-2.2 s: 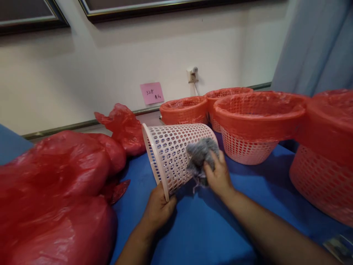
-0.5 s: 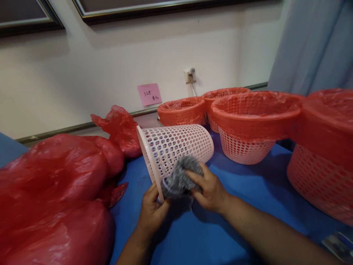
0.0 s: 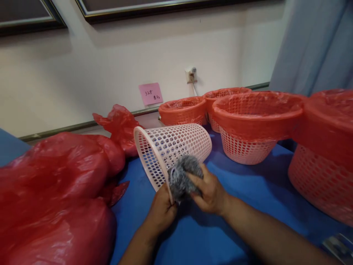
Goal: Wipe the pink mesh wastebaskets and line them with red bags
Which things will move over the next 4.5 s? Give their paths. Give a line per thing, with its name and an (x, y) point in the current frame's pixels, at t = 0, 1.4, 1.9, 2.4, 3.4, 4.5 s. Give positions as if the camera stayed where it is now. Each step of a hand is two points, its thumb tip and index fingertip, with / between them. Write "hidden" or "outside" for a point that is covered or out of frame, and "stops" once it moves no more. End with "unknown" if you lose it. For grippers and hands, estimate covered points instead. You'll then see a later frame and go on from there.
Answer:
gray cleaning cloth: (185, 177) (207, 157) (208, 156) (185, 183) (195, 166) (213, 153)
right hand: (192, 189)/(184, 170) (208, 154)/(208, 148) (209, 156)/(209, 149) (191, 198)/(180, 182) (201, 172)/(198, 157) (213, 151)/(213, 146)

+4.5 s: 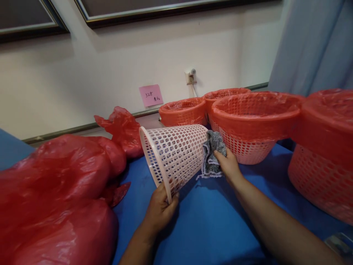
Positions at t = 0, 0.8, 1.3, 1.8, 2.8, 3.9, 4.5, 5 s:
gray cleaning cloth: (213, 153) (214, 153) (186, 184) (215, 152) (208, 150) (187, 155) (176, 167) (181, 167)
left hand: (178, 193)/(184, 181) (179, 198)/(192, 182) (180, 194)/(178, 176) (171, 194)/(176, 184) (179, 198)/(189, 186) (180, 194)/(187, 180) (182, 196)/(187, 185) (177, 195)/(180, 180)
right hand: (213, 151)/(213, 147) (214, 150)/(213, 147) (192, 195)/(180, 179) (215, 149)/(214, 146) (205, 166)/(226, 147) (191, 177)/(192, 158) (187, 189)/(173, 175) (192, 187)/(183, 173)

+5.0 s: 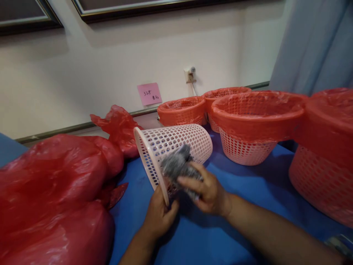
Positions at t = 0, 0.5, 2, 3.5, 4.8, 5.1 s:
unlined pink mesh wastebasket: (171, 153) (169, 158) (167, 157) stops
gray cleaning cloth: (180, 169) (211, 147) (175, 182) (197, 151) (200, 150) (206, 148)
left hand: (175, 198)/(178, 182) (175, 201)/(180, 182) (172, 197)/(173, 191) (180, 205)/(189, 184) (176, 200)/(186, 179) (176, 204)/(187, 181)
right hand: (191, 190)/(181, 176) (209, 151)/(212, 137) (192, 203)/(176, 193) (202, 169)/(197, 153) (204, 163)/(200, 149) (206, 158)/(203, 144)

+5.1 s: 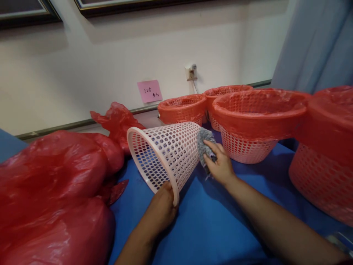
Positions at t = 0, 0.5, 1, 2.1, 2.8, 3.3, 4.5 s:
gray cleaning cloth: (206, 146) (194, 151) (183, 172) (179, 177) (200, 147) (204, 145) (177, 180)
left hand: (175, 201)/(187, 178) (175, 190)/(178, 176) (185, 201)/(190, 180) (181, 196)/(182, 180) (172, 198)/(176, 178) (174, 196)/(183, 177) (181, 196)/(184, 182)
right hand: (206, 156)/(203, 142) (201, 168)/(194, 153) (195, 194)/(183, 179) (196, 203)/(178, 193) (204, 163)/(198, 148) (206, 159)/(201, 144) (191, 206)/(173, 198)

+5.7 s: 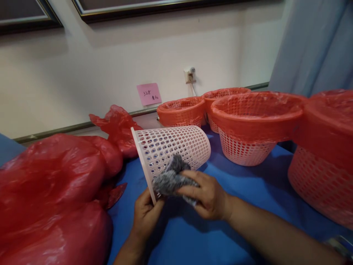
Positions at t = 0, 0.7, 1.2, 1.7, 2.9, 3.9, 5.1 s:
unlined pink mesh wastebasket: (169, 155) (169, 156) (168, 159) (168, 156) (168, 158) (166, 158) (162, 154)
gray cleaning cloth: (175, 180) (178, 185) (211, 144) (182, 165) (212, 144) (209, 144) (179, 173)
left hand: (167, 192)/(167, 185) (181, 204)/(184, 191) (178, 198)/(182, 183) (172, 191)/(174, 180) (169, 198)/(172, 182) (167, 194)/(168, 182) (171, 193)/(176, 180)
right hand: (193, 197)/(178, 186) (193, 219)/(173, 208) (211, 153)/(208, 141) (198, 184)/(185, 173) (211, 152)/(209, 141) (211, 155)/(207, 143) (194, 194)/(179, 184)

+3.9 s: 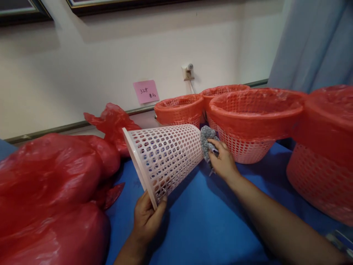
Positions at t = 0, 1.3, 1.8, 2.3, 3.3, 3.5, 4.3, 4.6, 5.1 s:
unlined pink mesh wastebasket: (163, 158) (159, 154) (167, 158) (167, 156) (151, 157) (149, 157) (154, 148) (150, 148) (149, 148)
gray cleaning cloth: (207, 143) (177, 173) (182, 164) (191, 151) (206, 151) (204, 153) (201, 146) (200, 158) (200, 159)
left hand: (164, 194)/(166, 182) (169, 193)/(174, 180) (176, 206)/(187, 188) (165, 193)/(168, 184) (115, 176)/(99, 165) (158, 164)/(153, 148) (165, 146)/(165, 138) (159, 150)/(158, 142) (163, 144)/(160, 139)
right hand: (209, 154)/(205, 141) (192, 194)/(177, 184) (196, 192)/(180, 182) (201, 171)/(191, 158) (208, 154)/(203, 143) (206, 157)/(202, 145) (203, 155)/(201, 138) (200, 162)/(196, 151) (199, 160)/(196, 149)

